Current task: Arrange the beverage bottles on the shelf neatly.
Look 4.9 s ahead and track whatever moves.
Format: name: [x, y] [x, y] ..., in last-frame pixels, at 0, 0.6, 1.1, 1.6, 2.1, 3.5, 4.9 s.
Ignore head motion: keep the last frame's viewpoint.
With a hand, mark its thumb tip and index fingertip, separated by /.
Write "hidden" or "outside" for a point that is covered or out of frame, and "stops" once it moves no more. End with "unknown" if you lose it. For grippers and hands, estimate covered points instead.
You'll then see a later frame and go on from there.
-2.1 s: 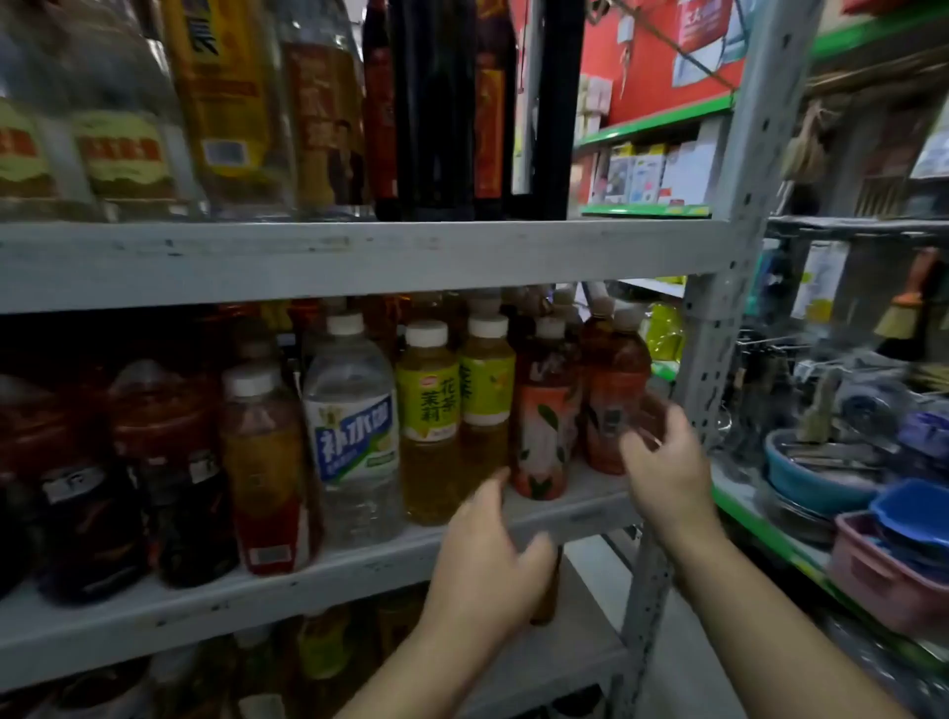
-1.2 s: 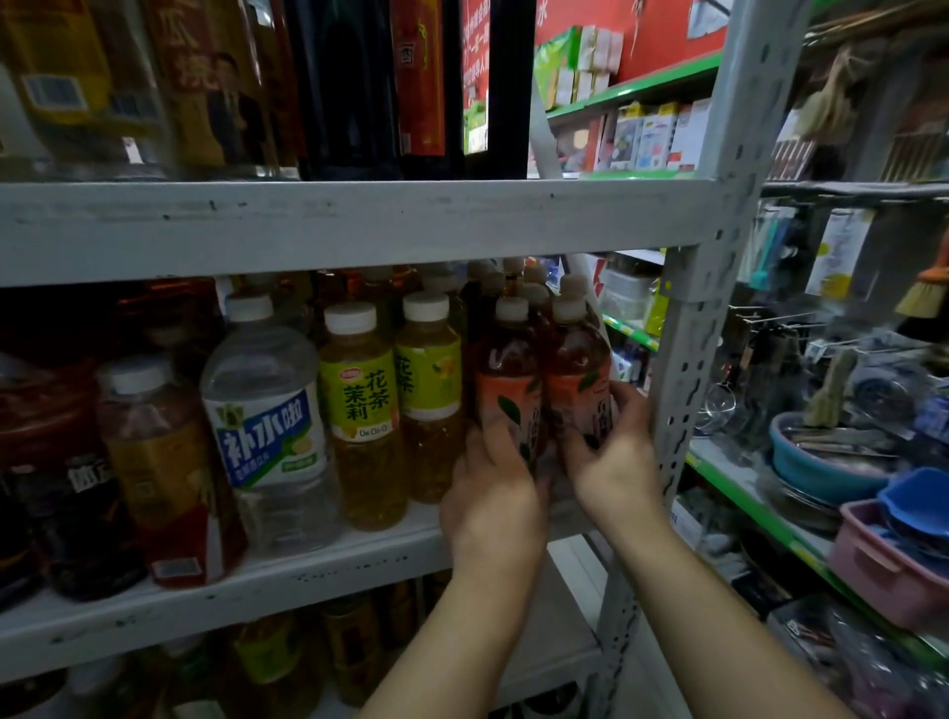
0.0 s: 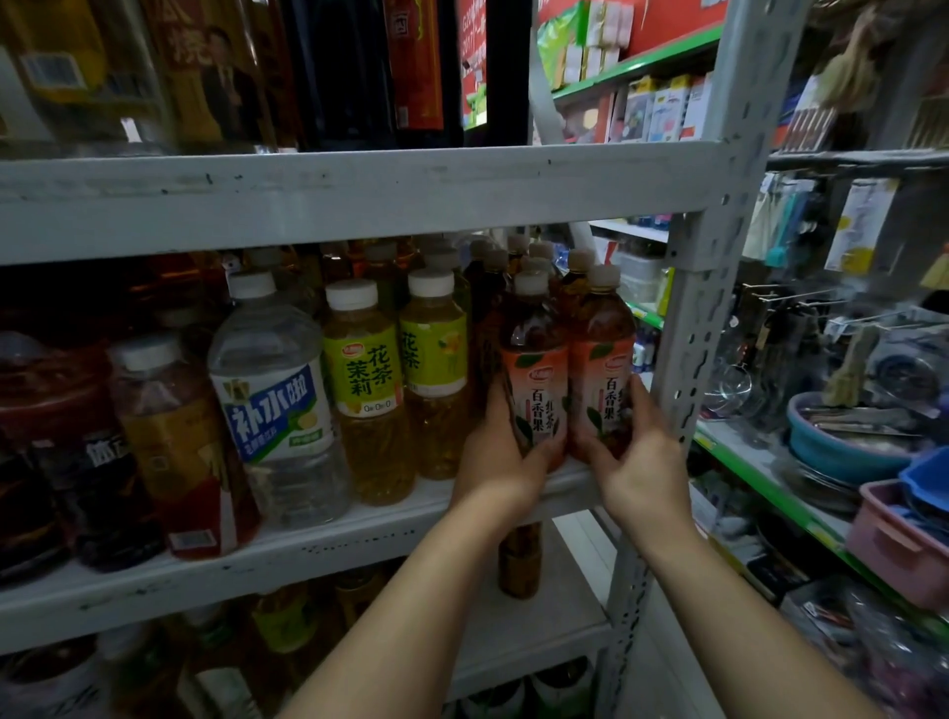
orange-labelled passion fruit tea bottle: [534, 374] [511, 371] stops
orange-labelled passion fruit tea bottle: [601, 368] [577, 370] stops
large green-labelled jasmine tea bottle: [366, 393] [366, 393] [367, 385] [380, 384] [377, 383] [377, 386] [347, 394]
large green-labelled jasmine tea bottle: [436, 374] [436, 374] [439, 371] [452, 375] [449, 375] [445, 375] [353, 357]
left hand: [563, 432]/[510, 367] [380, 475]/[352, 434] [393, 464]/[339, 403] [426, 453]/[340, 396] [408, 454]/[331, 395] [408, 469]/[348, 413] [185, 505]/[142, 476]
right hand: [577, 423]/[623, 370] [441, 440]/[462, 398] [417, 408]/[436, 368] [440, 416]/[458, 359] [423, 427]/[449, 379] [430, 430]/[472, 346] [189, 518]/[183, 488]

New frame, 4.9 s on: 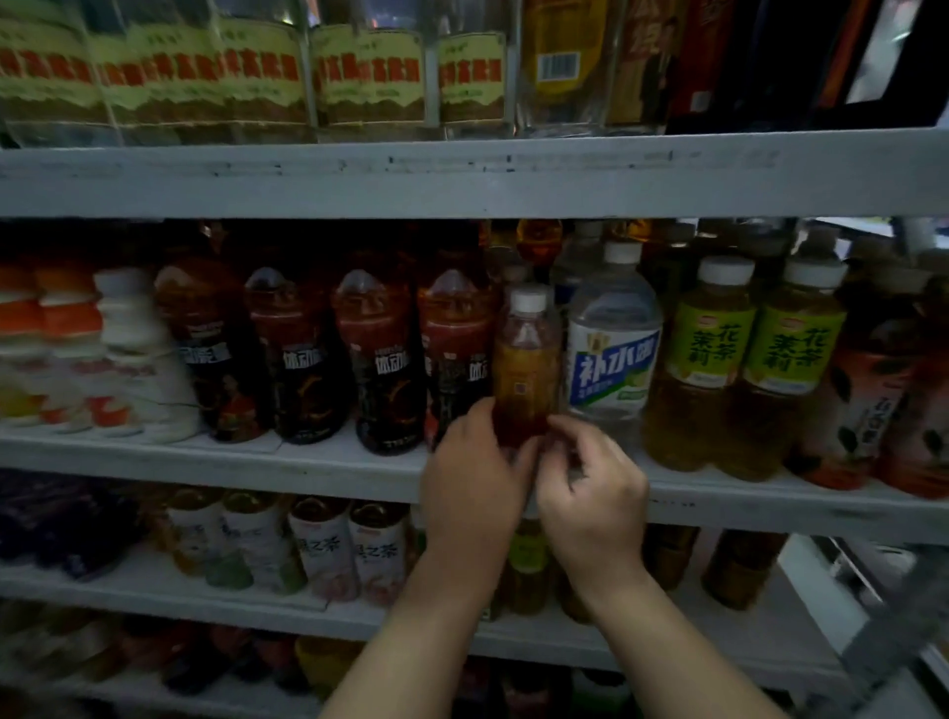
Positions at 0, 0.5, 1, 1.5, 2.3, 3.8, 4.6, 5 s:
left hand: [535, 426]/[496, 396] [555, 429]/[484, 379] [556, 438]/[484, 383] [511, 446]/[487, 398] [475, 410]/[418, 372] [410, 389]/[351, 351] [343, 390]/[320, 361] [315, 378]/[261, 337]
right hand: [558, 437]/[546, 412] [604, 432]/[585, 419] [515, 296]/[514, 300] [491, 292]/[545, 296] [432, 272]/[452, 272] [421, 261]/[463, 255] [373, 325]/[373, 301] [289, 404]/[277, 397]

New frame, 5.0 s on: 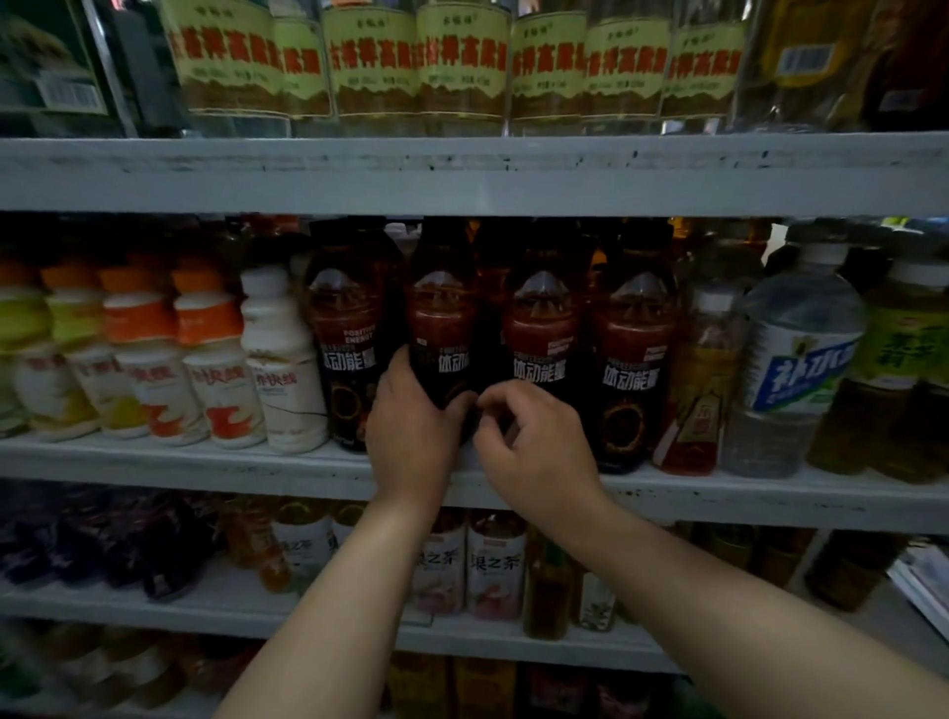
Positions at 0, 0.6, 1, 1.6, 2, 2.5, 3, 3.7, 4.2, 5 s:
slim tea bottle with white leaf label: [547, 586] [547, 586] [547, 586] [547, 586] [561, 580] [560, 581] [563, 571] [568, 572] [567, 570] [560, 569]
slim tea bottle with white leaf label: [596, 593] [596, 593] [596, 593] [596, 593] [603, 575] [624, 584] [622, 579] stops
left hand: [469, 385]/[408, 343] [473, 406]/[433, 360] [475, 407]/[433, 356] [584, 551]/[552, 528] [571, 541]/[554, 520] [587, 536]/[553, 504] [572, 533]/[555, 512] [569, 530]/[553, 519] [572, 540]/[548, 508] [572, 536]/[544, 497]
right hand: [479, 414]/[467, 406] [507, 431]/[499, 435] [530, 457]/[521, 458] [630, 577]/[637, 570] [592, 529]/[597, 520] [607, 544]/[614, 540] [608, 536]/[611, 519] [612, 535]/[615, 518] [607, 544]/[615, 523] [628, 586]/[635, 562]

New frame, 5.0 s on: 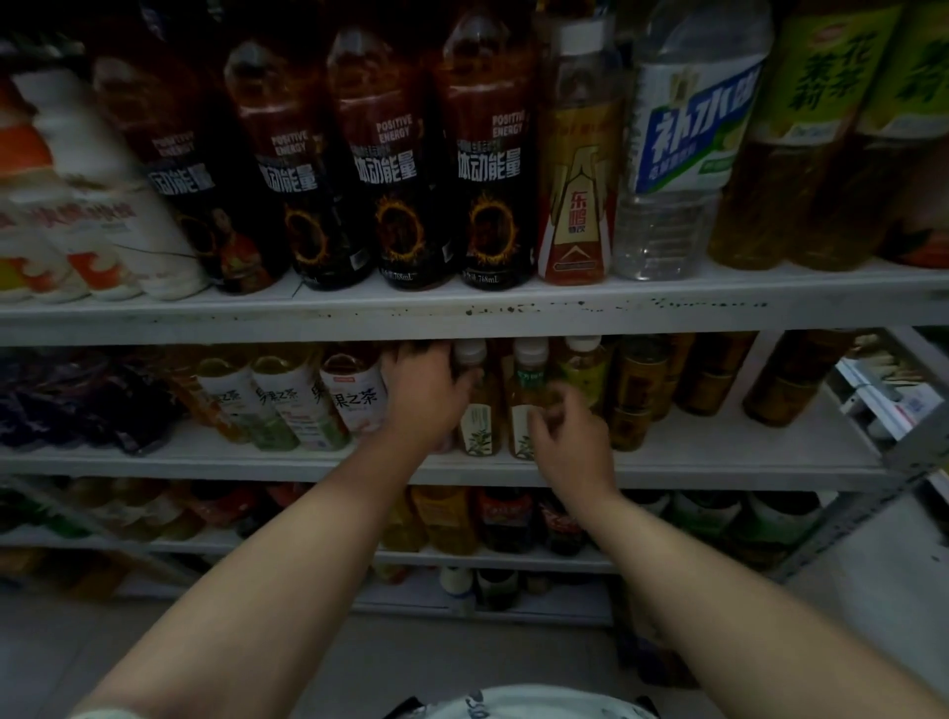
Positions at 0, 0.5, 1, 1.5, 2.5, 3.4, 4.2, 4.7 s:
stack of two gold cans: hidden [675, 367] [675, 367] [675, 367] [675, 367] [675, 367] [674, 369] [702, 388]
left hand: [476, 366]/[451, 332] [478, 395]/[453, 353] [584, 420]/[573, 375] [595, 381]/[567, 349] [591, 411]/[555, 350] [586, 442]/[552, 378] [634, 492]/[615, 449] [650, 487]/[635, 453]
right hand: [530, 408]/[542, 387] [531, 440]/[546, 449] [638, 414]/[638, 403] [641, 425]/[652, 399] [608, 432]/[626, 391] [638, 432]/[640, 406] [663, 371]/[681, 355] [679, 406]/[710, 378]

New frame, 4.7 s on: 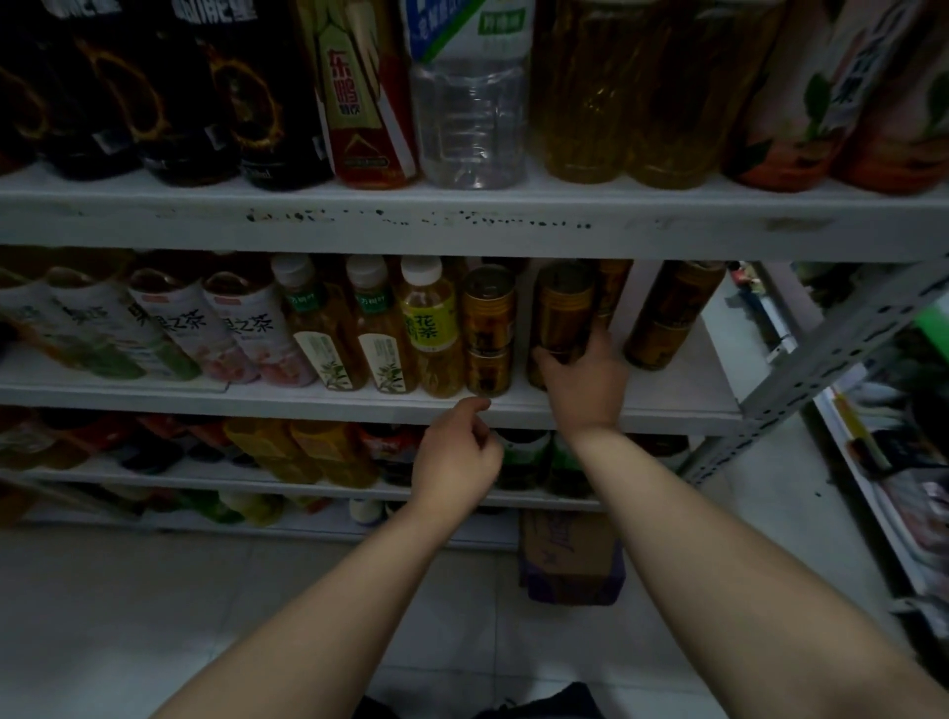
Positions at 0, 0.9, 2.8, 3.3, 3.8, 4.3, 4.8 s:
stack of two gold cans: [609, 293] [609, 293] [606, 299] [616, 311] [611, 320] stops
left hand: [492, 428]/[486, 393] [563, 397]/[536, 347] [604, 292]/[603, 292] [614, 295]/[597, 294] [608, 341]/[584, 319] [589, 338]/[584, 330] [584, 343]/[584, 334]
right hand: [536, 345]/[575, 316] [564, 372]/[561, 326] [627, 280]/[599, 271] [655, 305]/[613, 296] [666, 302]/[630, 288] [667, 316]/[625, 304] [663, 332]/[630, 317]

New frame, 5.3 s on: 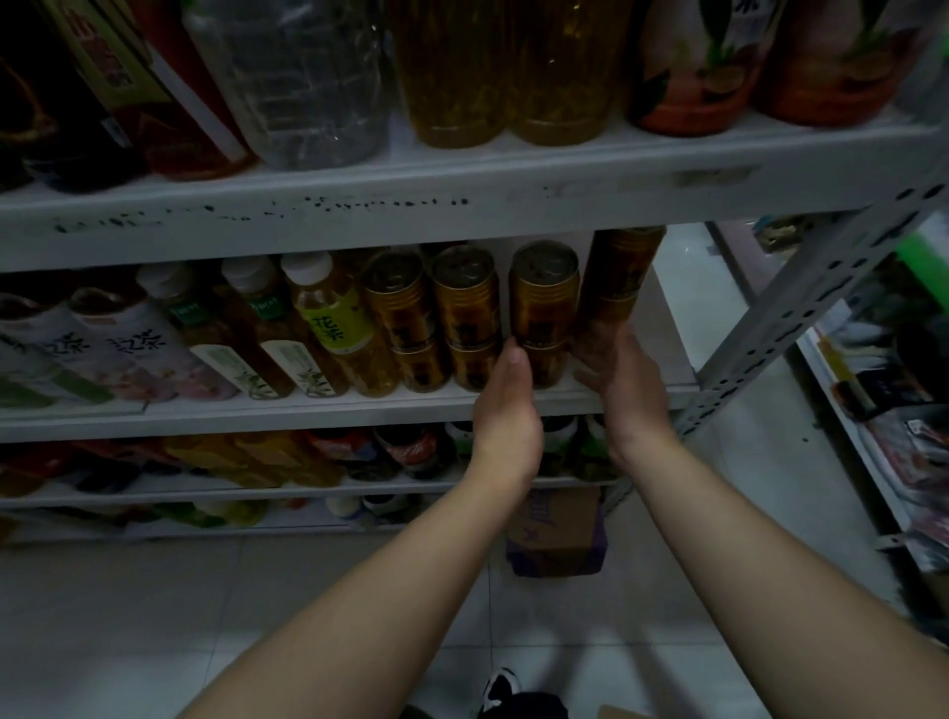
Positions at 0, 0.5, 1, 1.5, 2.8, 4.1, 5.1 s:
stack of two gold cans: [615, 282] [619, 285] [629, 305] [625, 304] [616, 312] stops
dark bottle with green and white label: [610, 450] [610, 450] [610, 450] [610, 450] [596, 450] [591, 458] [550, 460]
left hand: [516, 342]/[517, 326] [545, 384]/[540, 370] [533, 391]/[515, 366] [490, 422]/[483, 394] [397, 518]/[400, 509] [433, 493]/[428, 466] [264, 514]/[258, 495]
right hand: [613, 320]/[581, 316] [584, 306]/[610, 270] [583, 338]/[624, 304] [592, 334]/[622, 297] [584, 413]/[611, 380] [607, 407]/[622, 412] [330, 472]/[344, 461]

